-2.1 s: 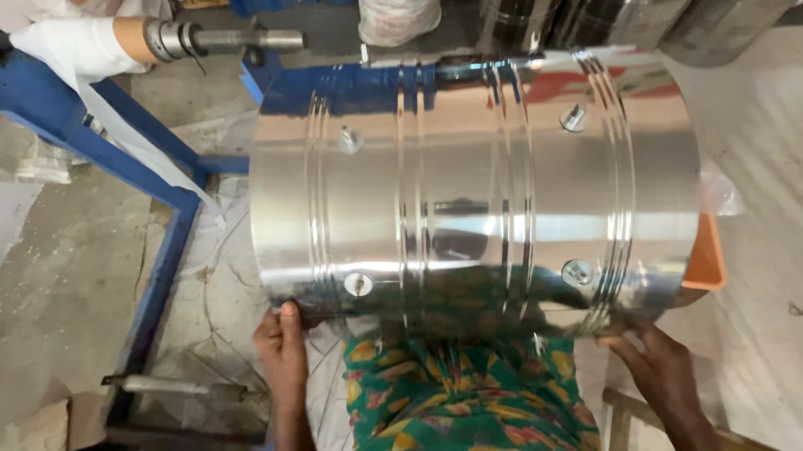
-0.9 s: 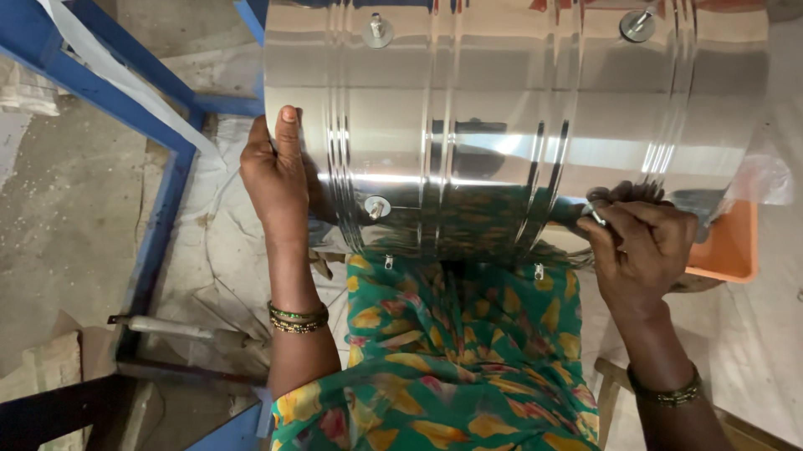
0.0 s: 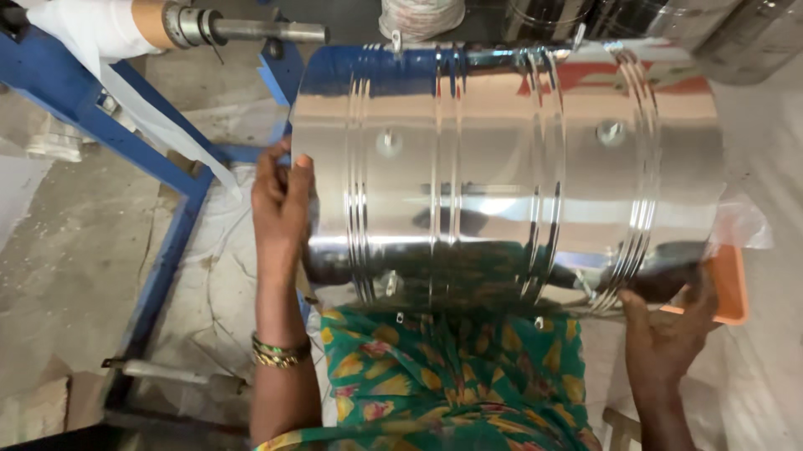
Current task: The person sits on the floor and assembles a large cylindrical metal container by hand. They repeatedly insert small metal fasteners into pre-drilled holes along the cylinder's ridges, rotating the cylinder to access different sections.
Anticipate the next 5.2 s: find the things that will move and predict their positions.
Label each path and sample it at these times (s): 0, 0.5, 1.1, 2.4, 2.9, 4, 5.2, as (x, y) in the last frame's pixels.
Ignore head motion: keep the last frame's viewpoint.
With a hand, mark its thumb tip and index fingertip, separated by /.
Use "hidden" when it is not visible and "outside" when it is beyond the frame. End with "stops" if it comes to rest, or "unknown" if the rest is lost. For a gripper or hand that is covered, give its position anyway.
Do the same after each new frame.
large ridged steel cylinder: (504, 179) (508, 197) (481, 177) (476, 186) (429, 164) (506, 169) (494, 183)
left hand: (304, 161)/(298, 150) (344, 98)/(335, 80) (284, 174)/(287, 163) (306, 174)/(303, 166) (313, 255)/(316, 252) (552, 323)/(558, 228) (365, 144)/(282, 91)
right hand: (625, 298)/(697, 273) (639, 325)/(640, 316) (644, 268)/(644, 264) (649, 220)/(649, 210) (557, 231)/(559, 204) (635, 297)/(645, 253) (668, 240)/(664, 211)

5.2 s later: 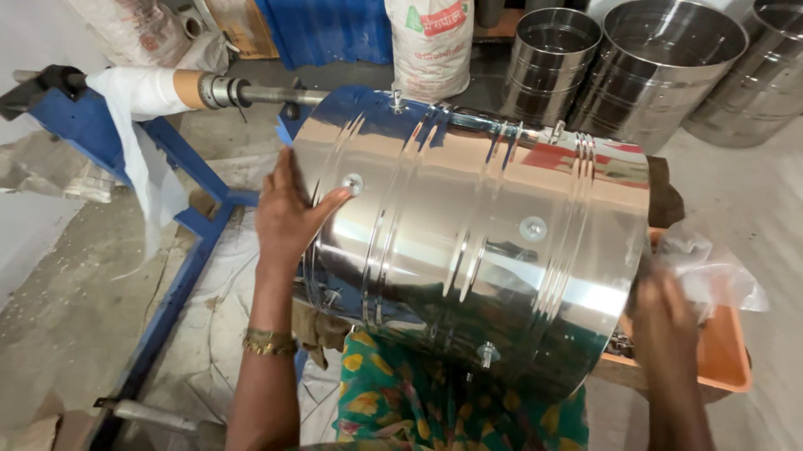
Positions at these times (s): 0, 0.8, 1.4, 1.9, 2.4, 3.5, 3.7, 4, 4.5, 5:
large ridged steel cylinder: (467, 238) (490, 235) (484, 241) (485, 231) (478, 225) (472, 229) (473, 229) (474, 228) (478, 226) (481, 228)
left hand: (350, 198)/(279, 149) (320, 246)/(303, 243) (377, 209)/(340, 166) (395, 186)/(354, 147) (394, 183)/(352, 144) (394, 184)/(352, 147) (395, 185)/(353, 147) (394, 194)/(347, 153) (330, 211)/(316, 205) (312, 318)/(309, 314)
right hand: (636, 301)/(632, 273) (679, 316)/(666, 317) (666, 294)/(658, 289) (653, 311)/(661, 307) (554, 349)/(573, 372) (552, 351)/(581, 375) (552, 336)/(569, 373) (546, 336)/(566, 362) (597, 249)/(614, 233) (572, 317)/(583, 310)

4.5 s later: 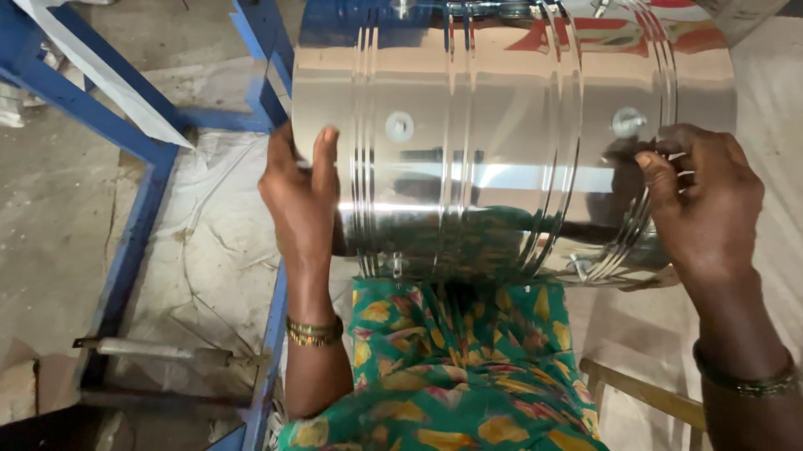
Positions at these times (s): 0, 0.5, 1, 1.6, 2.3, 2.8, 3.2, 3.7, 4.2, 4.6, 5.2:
large ridged steel cylinder: (512, 140) (501, 144) (501, 138) (500, 143) (499, 143) (503, 142) (514, 162) (512, 154) (505, 145) stops
left hand: (329, 135)/(307, 129) (317, 261)/(311, 257) (313, 257)/(313, 256) (314, 252)/(315, 248) (316, 250)/(318, 251) (316, 251)/(316, 247) (303, 280)/(314, 276) (303, 208)/(311, 213) (311, 238)/(315, 250) (312, 240)/(316, 248) (315, 239)/(317, 244)
right hand: (644, 157)/(665, 137) (596, 231)/(610, 224) (595, 248)/(622, 253) (590, 254)/(622, 251) (602, 244)/(629, 261) (608, 228)/(606, 259) (597, 295)/(594, 314) (569, 306)/(562, 323) (592, 279)/(609, 279) (598, 261)/(628, 262) (605, 233)/(606, 256)

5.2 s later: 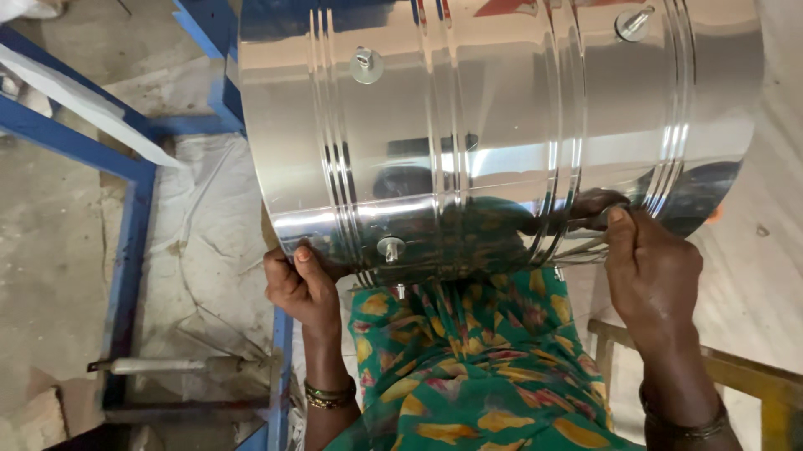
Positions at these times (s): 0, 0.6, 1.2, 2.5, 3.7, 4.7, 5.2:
large ridged steel cylinder: (497, 123) (488, 129) (496, 126) (487, 138) (488, 127) (482, 127) (489, 128)
left hand: (301, 250)/(305, 254) (299, 252)/(304, 255) (300, 252)/(302, 249) (288, 255)/(299, 266) (303, 255)/(313, 261) (302, 263)/(311, 267) (304, 260)/(313, 268)
right hand: (612, 213)/(614, 236) (614, 211)/(598, 252) (609, 214)/(623, 245) (663, 247)/(642, 264) (626, 202)/(625, 245) (612, 223)/(644, 227) (643, 201)/(639, 222)

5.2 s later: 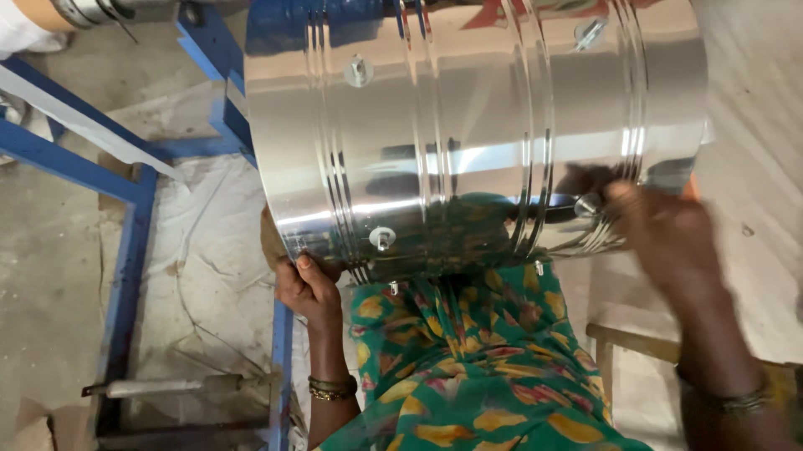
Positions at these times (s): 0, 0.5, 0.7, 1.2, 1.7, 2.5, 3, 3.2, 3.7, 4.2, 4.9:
left hand: (303, 255)/(312, 264) (305, 266)/(314, 272) (315, 292)/(326, 278) (299, 225)/(304, 234) (303, 230)/(287, 207) (303, 233)/(304, 242) (303, 235)/(305, 241) (301, 236)/(302, 237) (301, 236)/(302, 234) (301, 233)/(303, 236) (291, 230)/(282, 218)
right hand: (620, 190)/(618, 210) (700, 77)/(683, 94) (701, 141)/(682, 144) (659, 223)/(649, 229) (602, 229)/(617, 214) (593, 206)/(620, 217) (589, 205)/(617, 211) (595, 181)/(611, 222) (593, 194)/(616, 227) (587, 184)/(600, 230) (734, 128)/(712, 154)

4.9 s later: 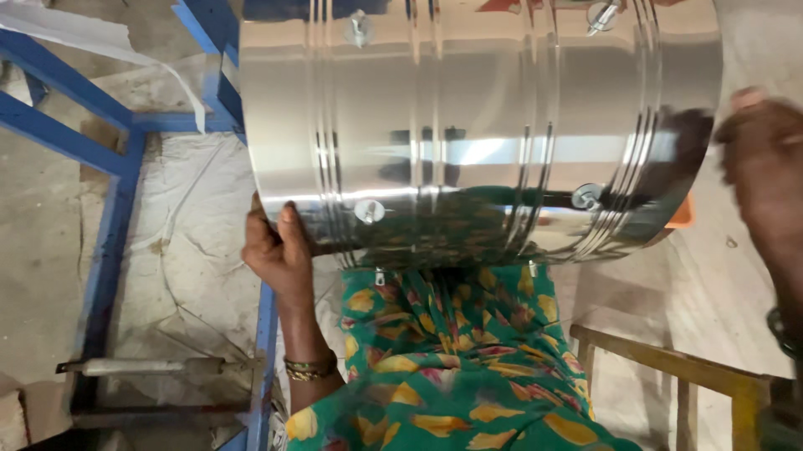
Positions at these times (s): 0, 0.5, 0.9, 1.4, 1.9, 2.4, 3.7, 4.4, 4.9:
large ridged steel cylinder: (479, 113) (492, 117) (487, 127) (491, 128) (490, 122) (487, 123) (481, 118) (454, 117) (484, 108)
left hand: (284, 210)/(275, 196) (291, 208)/(266, 206) (615, 256)/(599, 210) (631, 202)/(613, 189) (630, 199)/(622, 182) (627, 184)/(621, 168) (623, 176)/(620, 154) (580, 117)/(569, 104) (377, 28)/outside
right hand: (743, 125)/(718, 152) (619, 156)/(606, 152) (599, 184)/(582, 182) (580, 192)/(568, 196) (573, 207)/(559, 214) (567, 200)/(555, 207) (565, 197)/(552, 201) (552, 153)/(546, 158) (716, 91)/(709, 97)

